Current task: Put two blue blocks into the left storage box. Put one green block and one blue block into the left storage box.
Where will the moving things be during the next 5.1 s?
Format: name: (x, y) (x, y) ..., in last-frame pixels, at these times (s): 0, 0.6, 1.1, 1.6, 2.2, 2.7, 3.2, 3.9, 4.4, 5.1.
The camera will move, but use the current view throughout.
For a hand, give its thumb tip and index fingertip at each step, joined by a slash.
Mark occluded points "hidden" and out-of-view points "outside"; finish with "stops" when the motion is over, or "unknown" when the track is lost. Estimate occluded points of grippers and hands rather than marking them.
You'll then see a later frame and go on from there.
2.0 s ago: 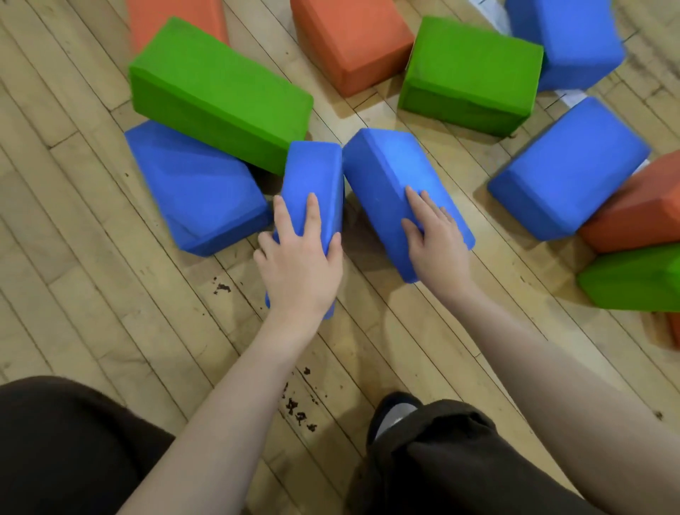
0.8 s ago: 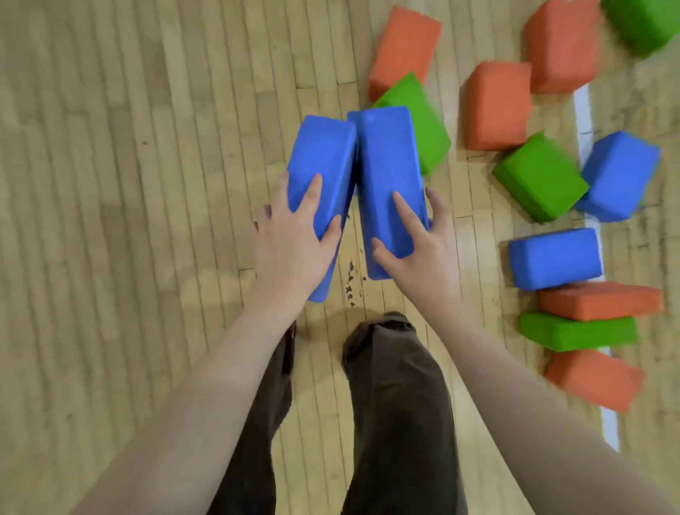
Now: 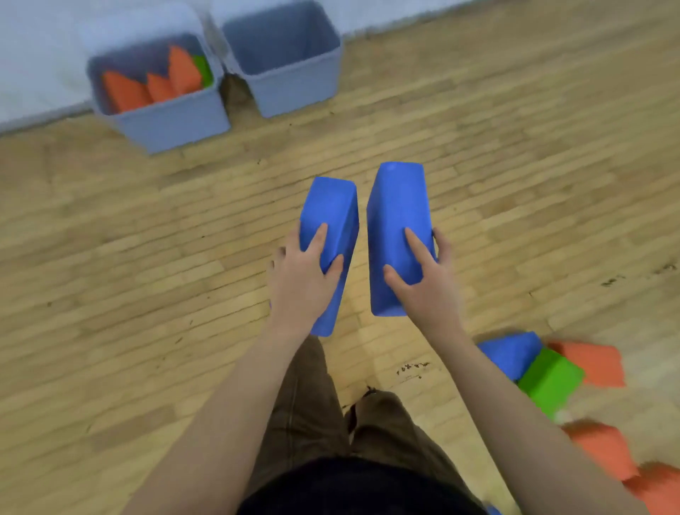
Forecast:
blue foam block: (329, 239) (104, 201) (44, 133) (7, 100) (72, 59) (127, 84) (151, 81) stops
blue foam block: (399, 234) (175, 167) (122, 121) (60, 57) (127, 33) (159, 56) (166, 61) (166, 61) (166, 61) hidden
left hand: (338, 255)/(321, 223) outside outside outside outside outside outside (19, 41)/(12, 40) (105, 77)/(99, 84) (235, 177)/(238, 185)
right hand: (388, 265)/(409, 228) (57, 165)/(62, 125) outside outside outside outside outside (91, 50)/(108, 62) (70, 168)/(84, 184) (213, 278)/(225, 287)

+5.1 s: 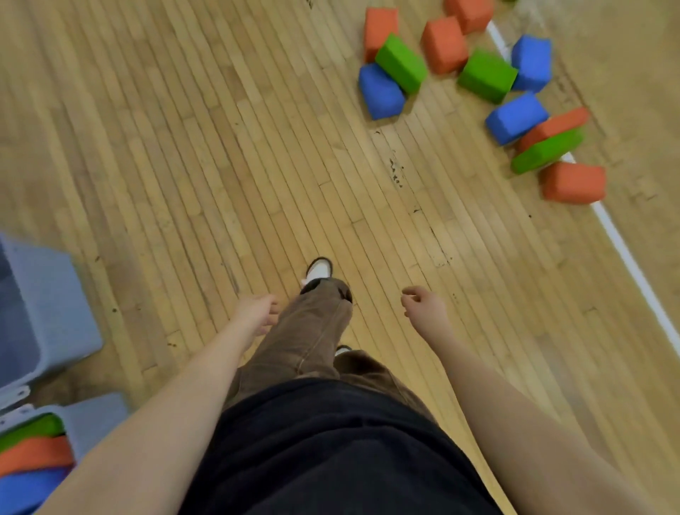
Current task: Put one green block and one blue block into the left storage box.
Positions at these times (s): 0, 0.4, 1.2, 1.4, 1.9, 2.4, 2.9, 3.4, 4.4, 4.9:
green foam block: (402, 64) (402, 64) (402, 64) (402, 64) (402, 64) (402, 57) (375, 48) (351, 55) (364, 72) (367, 56)
blue foam block: (380, 91) (380, 91) (380, 91) (380, 91) (380, 91) (380, 91) (380, 91) (379, 92) (401, 80) (400, 64)
left hand: (275, 298)/(278, 300) (300, 160)/(304, 170) outside outside (396, 59)/(393, 47) (393, 58)/(392, 45) (374, 68)/(379, 36) (358, 56)/(349, 42) (372, 73)/(363, 61) (375, 53)/(367, 42)
right hand: (405, 295)/(404, 288) (431, 155)/(428, 159) outside outside (410, 71)/(417, 62) (410, 66)/(415, 56) (392, 50)/(391, 41) (375, 65)/(382, 56) (391, 77)/(402, 62) (396, 56)/(401, 41)

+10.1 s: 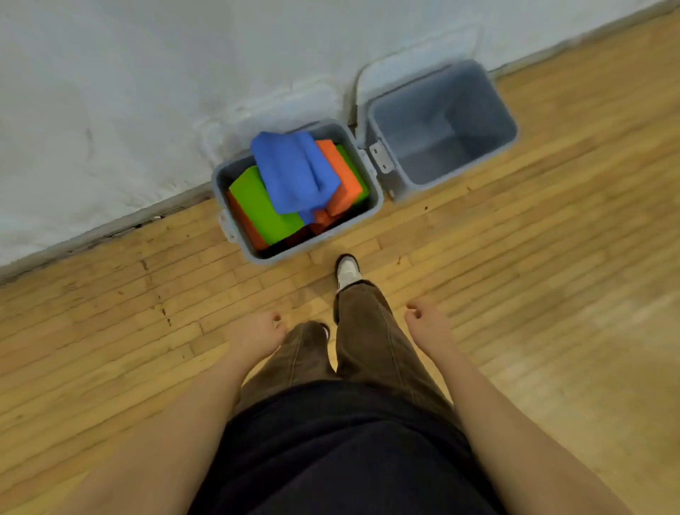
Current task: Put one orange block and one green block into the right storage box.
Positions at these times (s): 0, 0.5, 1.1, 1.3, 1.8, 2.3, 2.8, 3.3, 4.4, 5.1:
left hand: (285, 320)/(280, 319) (452, 355)/(449, 370) outside outside outside outside outside outside outside outside
right hand: (408, 311)/(408, 303) outside/(513, 510) outside outside outside outside outside outside outside outside

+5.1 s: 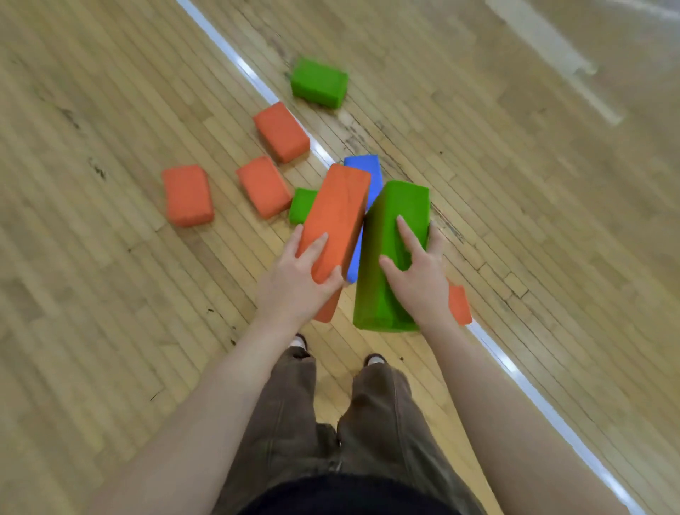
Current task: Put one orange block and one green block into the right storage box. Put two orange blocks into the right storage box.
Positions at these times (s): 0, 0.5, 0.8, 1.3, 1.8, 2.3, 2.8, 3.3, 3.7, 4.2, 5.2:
orange foam block: (335, 234) (238, 368) outside outside outside outside outside outside outside outside hidden
green foam block: (391, 255) (308, 306) (224, 421) outside outside outside outside outside outside stops
left hand: (339, 264)/(326, 228) (265, 446)/(219, 431) outside outside outside outside outside outside outside outside outside
right hand: (382, 255)/(402, 214) (300, 383)/(274, 337) outside outside outside outside outside outside outside outside outside

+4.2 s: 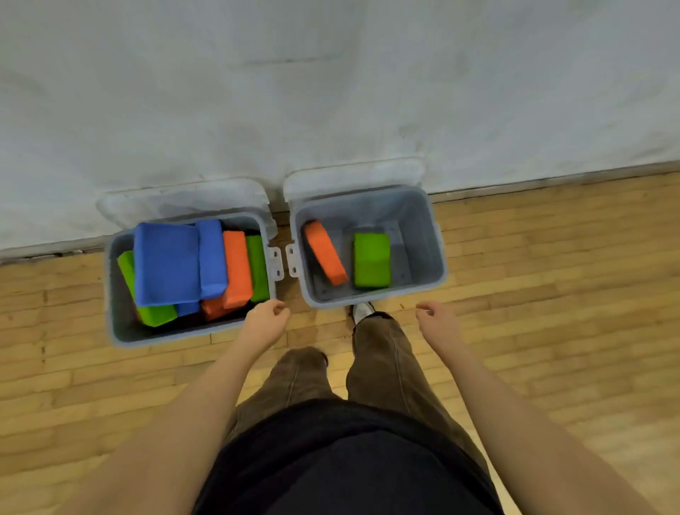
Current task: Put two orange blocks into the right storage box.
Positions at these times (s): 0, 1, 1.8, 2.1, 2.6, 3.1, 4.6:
left hand: (287, 309)/(287, 307) outside outside outside outside outside outside
right hand: (418, 310)/(415, 305) outside outside outside outside outside outside

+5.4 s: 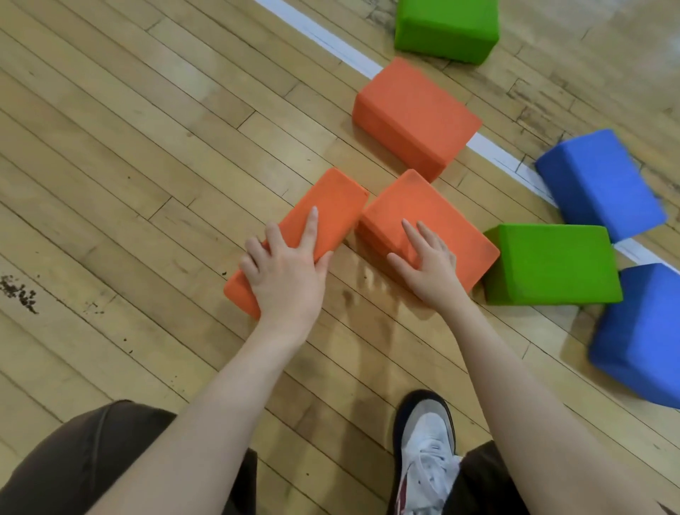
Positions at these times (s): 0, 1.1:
orange foam block: (303, 236) (292, 258)
orange foam block: (427, 231) (361, 279)
left hand: (327, 249)/(309, 204) (295, 253)/(286, 222)
right hand: (391, 253)/(404, 218) (363, 263)/(366, 235)

